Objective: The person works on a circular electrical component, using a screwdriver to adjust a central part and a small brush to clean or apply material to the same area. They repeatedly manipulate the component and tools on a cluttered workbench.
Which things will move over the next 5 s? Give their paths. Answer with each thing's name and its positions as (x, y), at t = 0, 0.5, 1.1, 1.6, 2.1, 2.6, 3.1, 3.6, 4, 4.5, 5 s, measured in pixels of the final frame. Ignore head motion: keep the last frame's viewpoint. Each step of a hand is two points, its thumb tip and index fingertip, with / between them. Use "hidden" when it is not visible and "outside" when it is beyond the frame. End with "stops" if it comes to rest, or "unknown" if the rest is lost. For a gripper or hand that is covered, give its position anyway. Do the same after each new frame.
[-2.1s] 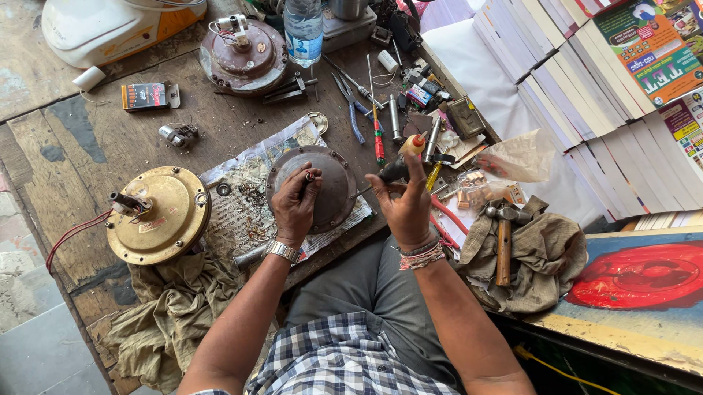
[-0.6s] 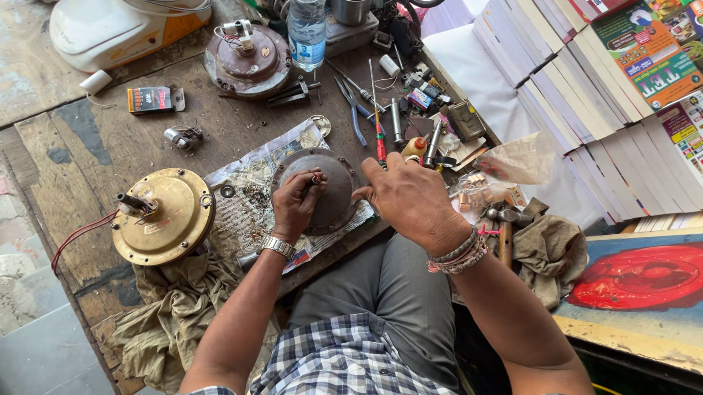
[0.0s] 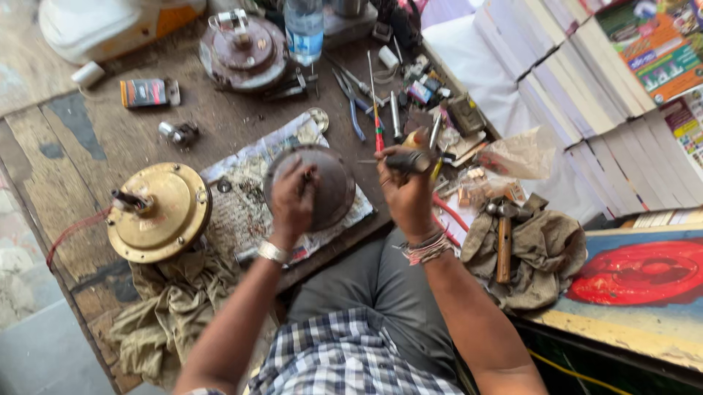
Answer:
black-handled screwdriver: (398, 162) (401, 172) (384, 161) (380, 162) (367, 156) (369, 161) (370, 162) (368, 163) (369, 158) (369, 161) (386, 173)
left hand: (316, 182)/(312, 170) (325, 187)/(314, 183) (325, 187)/(314, 184) (325, 188)/(315, 185) (322, 191)/(322, 184) (324, 190)/(322, 184) (324, 190)/(322, 184) (323, 189)/(321, 182) (292, 178)/(285, 163) (286, 167)/(279, 169) (317, 151)/(315, 145)
right hand: (379, 168)/(415, 134) (388, 178)/(432, 143) (371, 169)/(410, 140) (368, 169)/(396, 136) (360, 153)/(369, 133) (361, 172)/(356, 137) (361, 149)/(386, 137) (356, 164)/(348, 143) (360, 165)/(359, 134) (362, 148)/(381, 138) (370, 178)/(403, 139)

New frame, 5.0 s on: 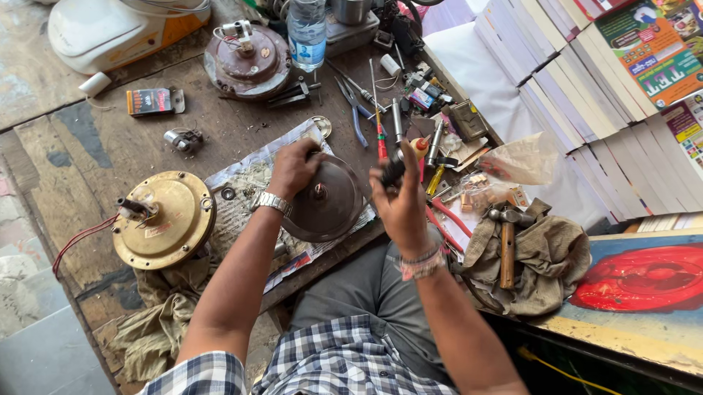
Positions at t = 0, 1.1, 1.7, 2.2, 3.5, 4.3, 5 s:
black-handled screwdriver: (388, 176) (405, 184) (400, 185) (377, 182) (377, 186) (412, 172) (380, 152)
left hand: (320, 154)/(317, 147) (330, 194)/(328, 189) (330, 194)/(328, 188) (330, 193)/(328, 189) (327, 192)/(324, 185) (327, 192)/(322, 188) (330, 196)/(325, 191)
right hand: (372, 181)/(405, 142) (388, 186)/(432, 164) (381, 187)/(418, 165) (367, 177)/(378, 165) (374, 174)/(395, 160) (395, 178)/(438, 146) (360, 160)/(398, 127)

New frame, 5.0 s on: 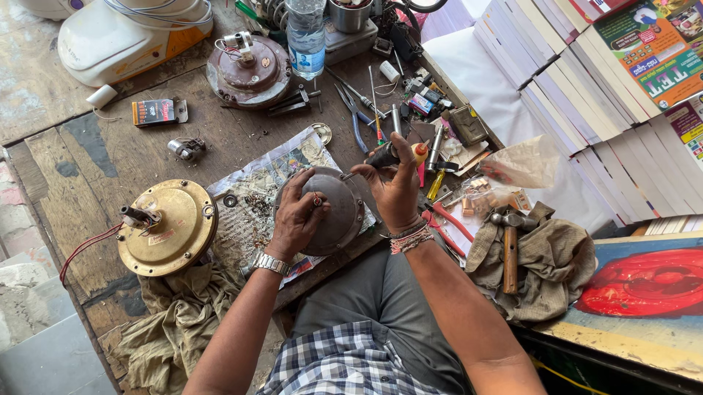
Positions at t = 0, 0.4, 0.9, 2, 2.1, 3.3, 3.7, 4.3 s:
black-handled screwdriver: (377, 160) (373, 158) (351, 152) (348, 161) (348, 162) (348, 166) (347, 167) (347, 173)
left hand: (328, 204)/(324, 199) (329, 205)/(324, 200) (325, 204)/(325, 193) (329, 206)/(322, 190) (328, 206)/(325, 195) (335, 210)/(319, 190) (329, 207)/(323, 200) (340, 215)/(315, 189)
right hand: (358, 168)/(394, 135) (354, 165)/(390, 133) (341, 152)/(355, 138) (339, 146)/(359, 127) (336, 145)/(341, 122) (335, 147)/(345, 130) (332, 146)/(343, 130) (325, 144)/(336, 116)

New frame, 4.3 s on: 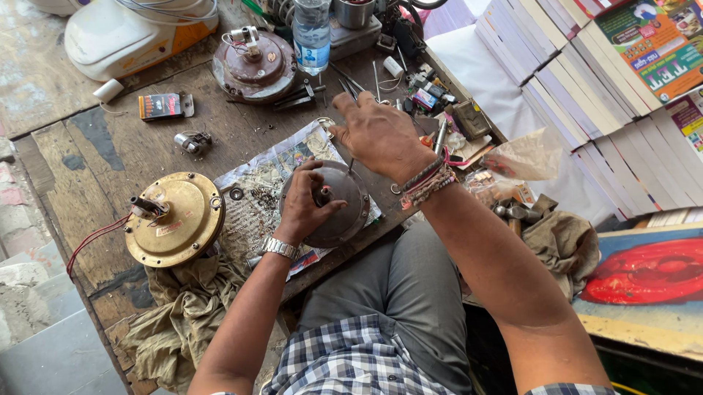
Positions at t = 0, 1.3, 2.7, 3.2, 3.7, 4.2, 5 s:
dark brown round fan motor housing: (324, 204) (328, 206) (320, 185) stops
black-handled screwdriver: (353, 160) (383, 146) (401, 144) (401, 145) (401, 143) (411, 137) (400, 137)
left hand: (344, 205)/(320, 178) (342, 201)/(325, 183) (318, 179)/(318, 167) (342, 208)/(307, 152) (342, 200)/(298, 164) (344, 185)/(292, 157) (345, 186)/(291, 158)
right hand: (331, 131)/(342, 104) (370, 148)/(405, 107) (390, 151)/(410, 103) (392, 151)/(413, 104) (392, 148)/(416, 102) (398, 145)/(437, 99) (388, 147)/(420, 102)

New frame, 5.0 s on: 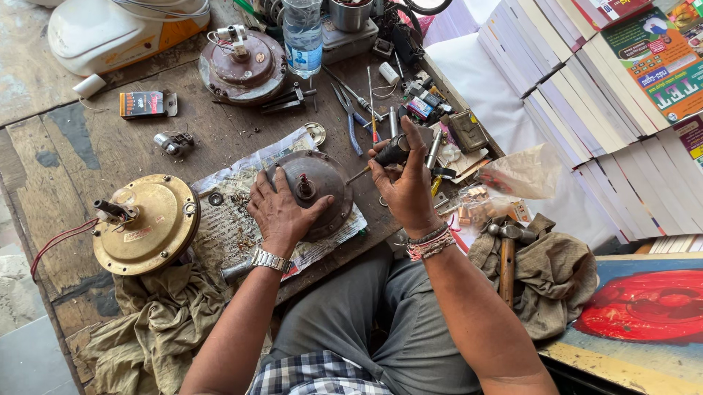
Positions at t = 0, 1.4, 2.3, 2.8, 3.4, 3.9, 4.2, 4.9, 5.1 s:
black-handled screwdriver: (384, 157) (358, 149) (363, 157) (363, 152) (366, 156) (370, 153) stops
left hand: (331, 201)/(276, 169) (330, 201)/(276, 169) (331, 202)/(277, 169) (327, 202)/(280, 166) (311, 192)/(304, 182) (319, 207)/(292, 169) (310, 196)/(309, 174) (313, 195)/(306, 169) (312, 191)/(304, 183)
right hand: (372, 166)/(405, 122) (344, 156)/(357, 117) (342, 164)/(359, 120) (347, 161)/(369, 118) (350, 159)/(373, 117) (354, 159)/(378, 117) stops

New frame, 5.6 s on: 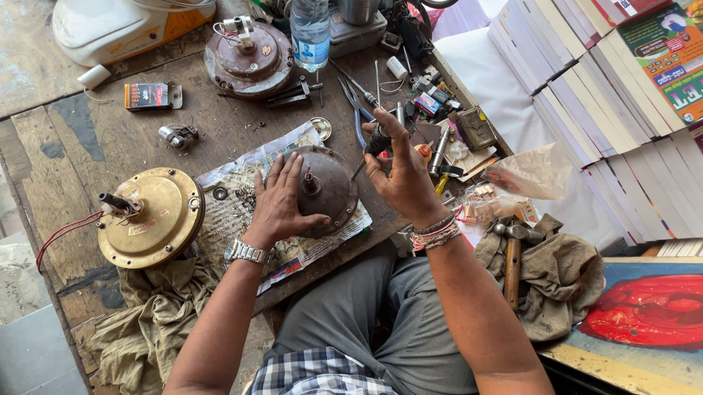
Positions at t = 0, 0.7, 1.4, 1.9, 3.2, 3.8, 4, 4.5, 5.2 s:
black-handled screwdriver: (373, 149) (371, 149) (373, 149) (366, 148) (361, 134) (394, 143) (393, 152) (385, 157) (378, 155)
left hand: (328, 225)/(299, 158) (329, 225)/(301, 161) (314, 191)/(311, 169) (314, 185)/(314, 178) (321, 186)/(305, 180) (325, 224)/(288, 170) (326, 218)/(289, 169) (336, 208)/(299, 164) (335, 205)/(298, 164)
right hand: (364, 159)/(380, 113) (357, 156)/(370, 114) (355, 156)/(381, 115) (350, 156)/(368, 117) (353, 139)/(360, 106) (378, 151)/(420, 106) (377, 160)/(418, 117) (371, 169)/(398, 125) (366, 165)/(391, 125)

